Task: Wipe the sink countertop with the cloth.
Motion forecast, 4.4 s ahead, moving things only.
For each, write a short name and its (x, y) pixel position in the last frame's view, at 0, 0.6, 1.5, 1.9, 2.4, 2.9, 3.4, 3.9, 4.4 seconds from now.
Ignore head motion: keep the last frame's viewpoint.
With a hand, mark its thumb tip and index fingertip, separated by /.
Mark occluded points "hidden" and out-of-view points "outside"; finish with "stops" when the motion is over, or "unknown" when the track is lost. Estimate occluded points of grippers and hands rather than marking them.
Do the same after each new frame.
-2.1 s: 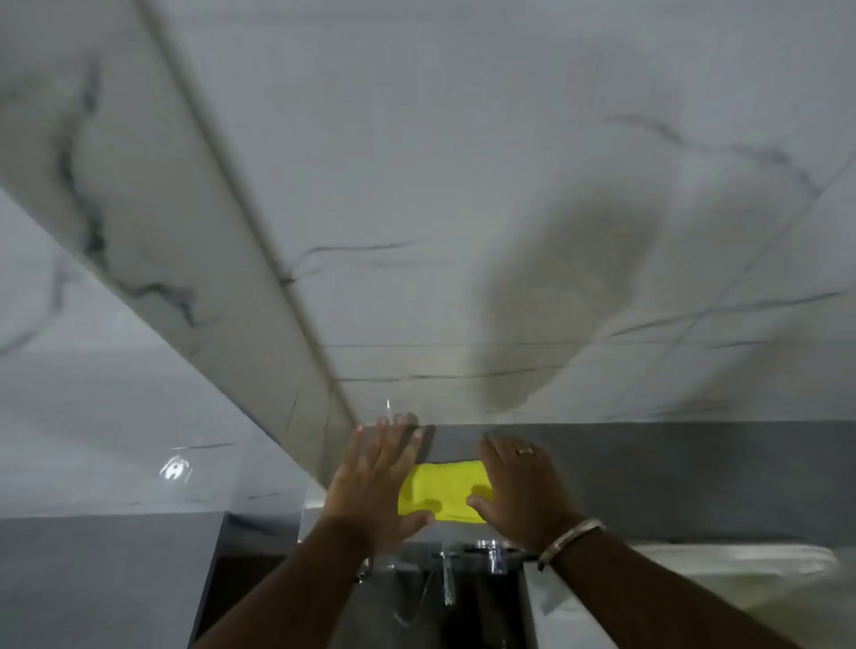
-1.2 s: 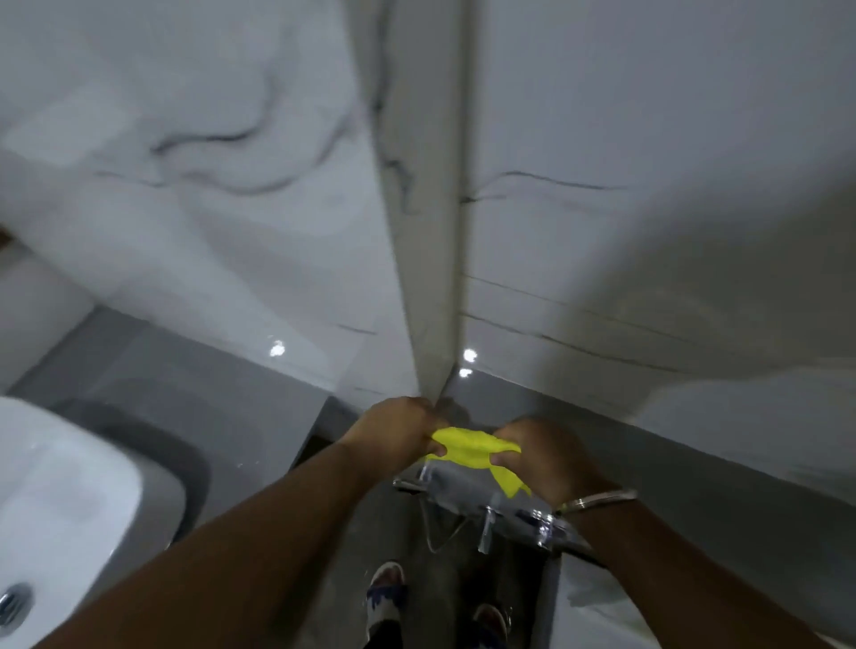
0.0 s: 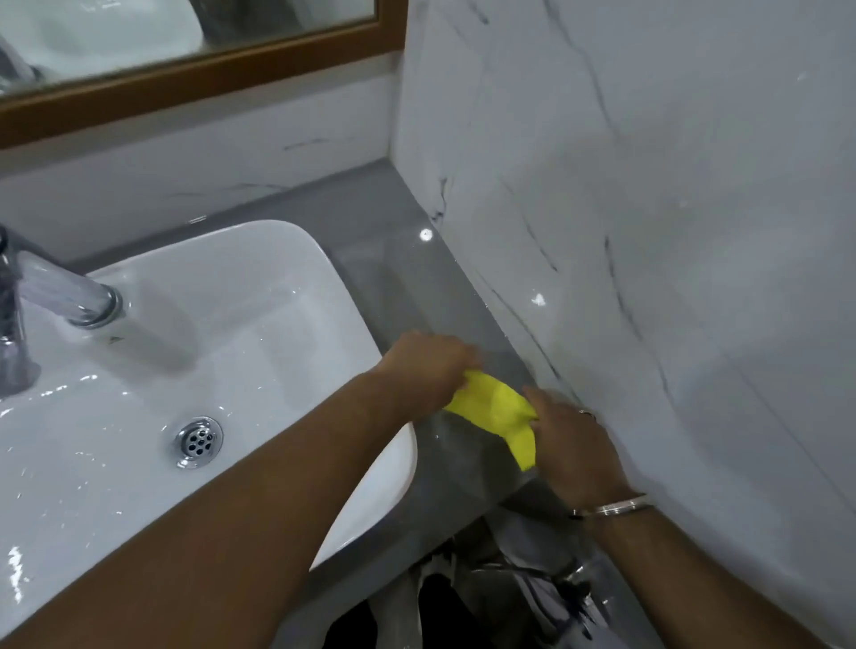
yellow cloth: (496, 409) (477, 364) (476, 384) (416, 309) (418, 297) (426, 368) (445, 395) (479, 400) (453, 350)
left hand: (455, 376)/(472, 355) (428, 451)/(396, 362) (431, 448)/(399, 358) (431, 447)/(393, 357) (429, 448)/(394, 359) (427, 450)/(394, 362) (427, 452)/(393, 360) (426, 455)/(393, 360) (429, 446)/(404, 360)
right hand: (532, 424)/(524, 395) (479, 401)/(483, 351) (409, 402)/(384, 366) (431, 321)/(418, 292) (429, 309)/(415, 275) (455, 379)/(423, 350) (475, 405)/(450, 369) (487, 415)/(493, 373) (455, 359)/(454, 320)

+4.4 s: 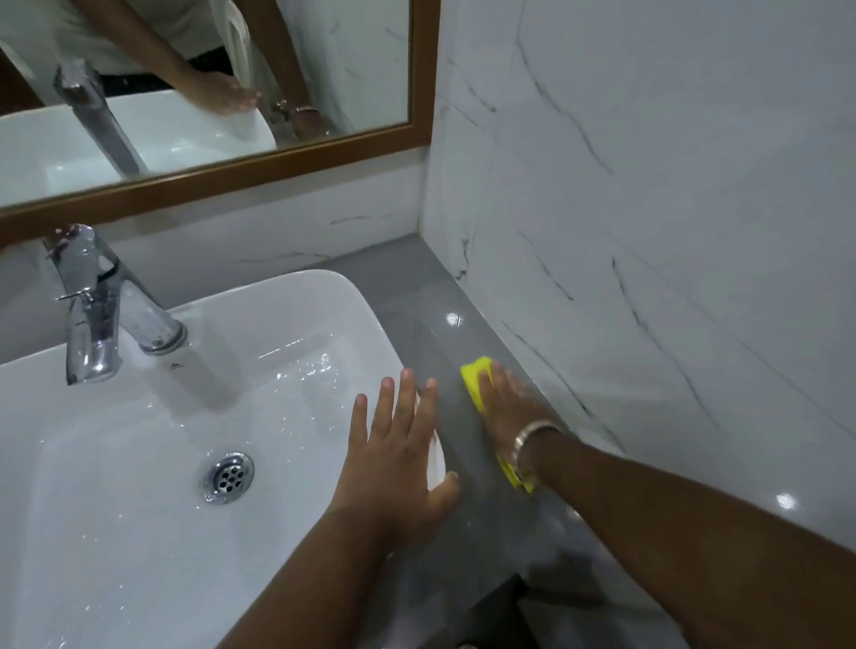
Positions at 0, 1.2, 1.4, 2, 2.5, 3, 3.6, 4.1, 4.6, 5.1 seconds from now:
yellow cloth: (481, 391) (542, 511) (530, 473) (359, 610) outside outside outside outside outside outside
left hand: (456, 466)/(430, 378) (454, 470)/(427, 381) (451, 470)/(425, 382) outside outside/(7, 590) outside/(2, 595) outside outside outside outside
right hand: (484, 400)/(482, 362) (503, 532)/(454, 481) (545, 511)/(521, 462) outside/(345, 601) outside outside outside outside outside outside

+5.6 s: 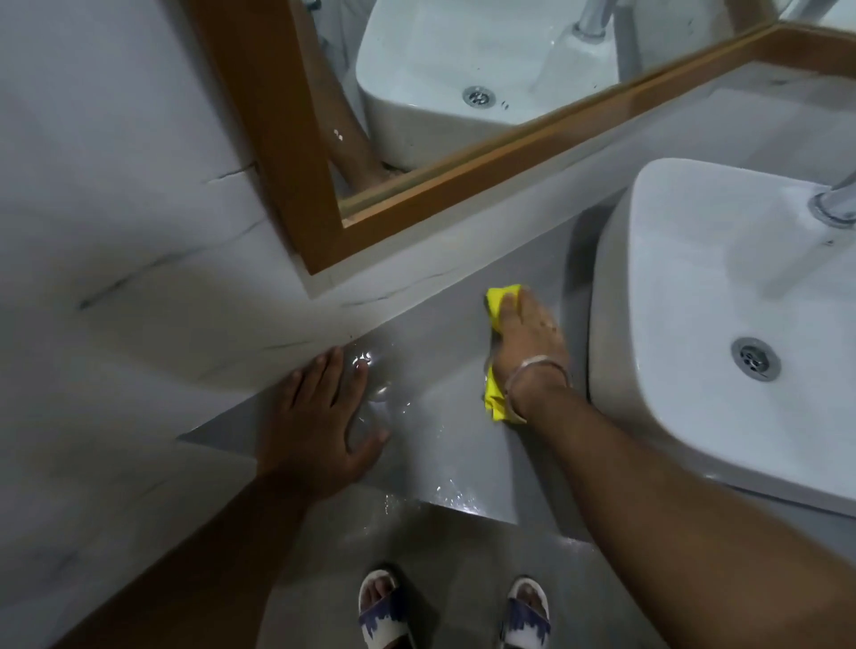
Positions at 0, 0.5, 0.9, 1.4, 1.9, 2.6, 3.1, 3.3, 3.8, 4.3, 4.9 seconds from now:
yellow cloth: (499, 341) (502, 333) (494, 445) (509, 476) (515, 433) (379, 434) (400, 443) (424, 396) (246, 414) (289, 422) (380, 412)
left hand: (380, 432)/(359, 367) (380, 434)/(358, 367) (381, 433)/(358, 370) (381, 431)/(359, 367) (381, 430)/(359, 367) (292, 456)/(278, 414) (449, 471)/(411, 414) (452, 426)/(432, 369) (321, 462)/(296, 419) (308, 455)/(295, 395) (396, 439)/(410, 401)
right hand: (497, 339)/(497, 292) (501, 342)/(493, 309) (503, 475)/(466, 431) (534, 503)/(485, 448) (531, 463)/(492, 412) (362, 433)/(377, 387) (468, 422)/(476, 378) (477, 418)/(479, 376) stops

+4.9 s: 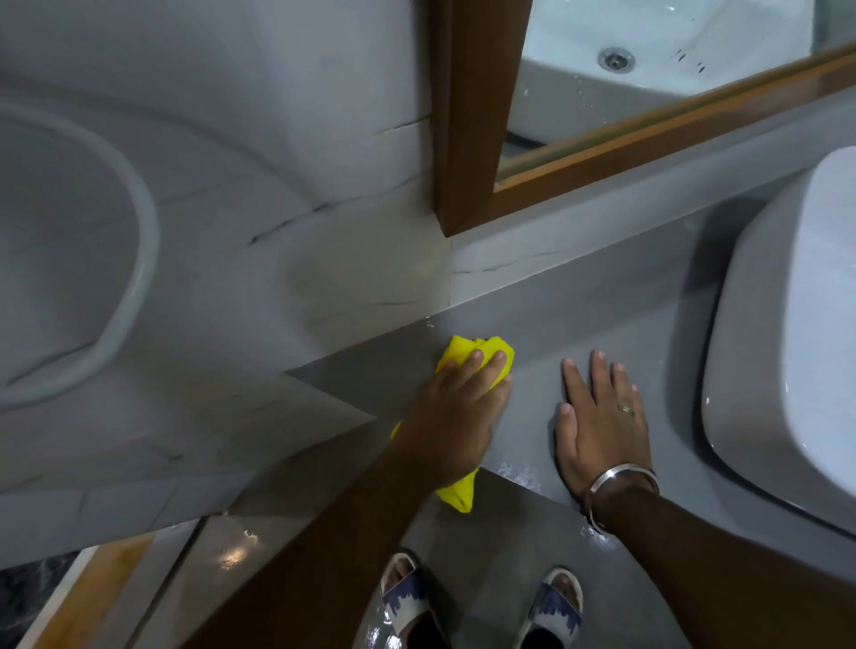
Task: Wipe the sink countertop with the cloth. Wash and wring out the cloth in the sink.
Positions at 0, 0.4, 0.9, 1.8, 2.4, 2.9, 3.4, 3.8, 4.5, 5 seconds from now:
yellow cloth: (468, 381) (428, 380) (367, 370) (569, 317) (578, 470) (603, 508) outside outside outside outside
left hand: (482, 410)/(498, 376) (481, 430)/(475, 389) (406, 395)/(395, 357) (435, 367)/(430, 326) (440, 376)/(435, 335) (541, 511)/(569, 466) outside outside outside outside
right hand: (567, 403)/(575, 365) (567, 403)/(576, 365) (568, 403)/(575, 363) (534, 333)/(560, 298) (610, 533)/(563, 461) (622, 562)/(648, 527) outside outside outside outside

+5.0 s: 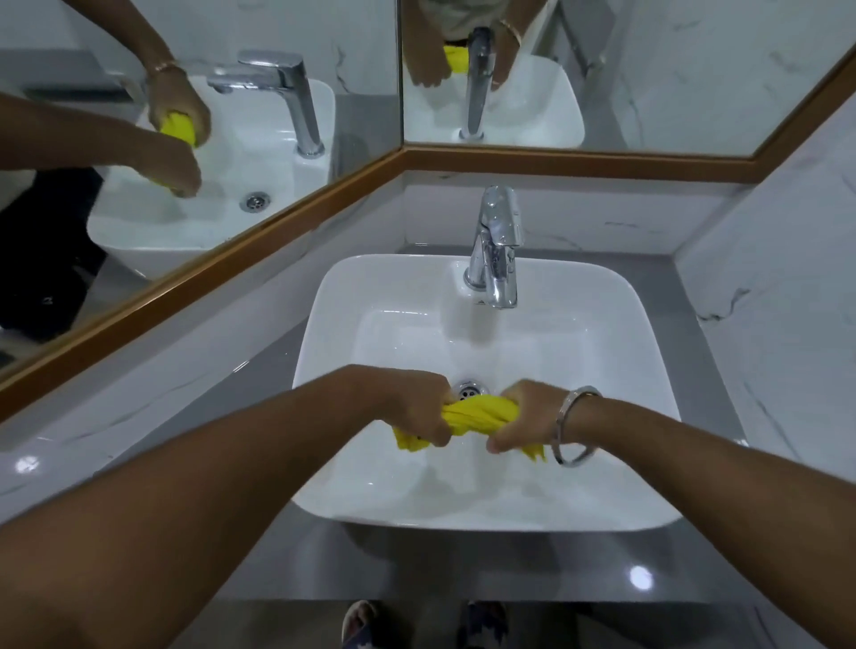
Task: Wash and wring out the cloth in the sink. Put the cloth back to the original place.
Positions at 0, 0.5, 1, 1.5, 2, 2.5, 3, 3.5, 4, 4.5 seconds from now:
yellow cloth: (475, 416) (502, 414) (500, 429) (476, 417) (505, 430) (487, 420) (486, 422) (490, 398) (555, 398) (728, 583)
left hand: (445, 441)/(436, 437) (493, 413)/(486, 394) (554, 424)/(536, 432) (496, 425)/(489, 423) (430, 433)/(462, 352) (457, 414)/(449, 414) (523, 427)/(501, 430) (474, 422)/(465, 398) (499, 339)/(519, 340) (745, 495)/(737, 497)
right hand: (489, 444)/(500, 431) (491, 453)/(508, 444) (542, 391)/(535, 379) (498, 427)/(493, 386) (483, 419)/(473, 433) (478, 438)/(494, 433) (498, 380)/(499, 377) (513, 418)/(504, 386) (559, 385)/(551, 384) (750, 606)/(741, 579)

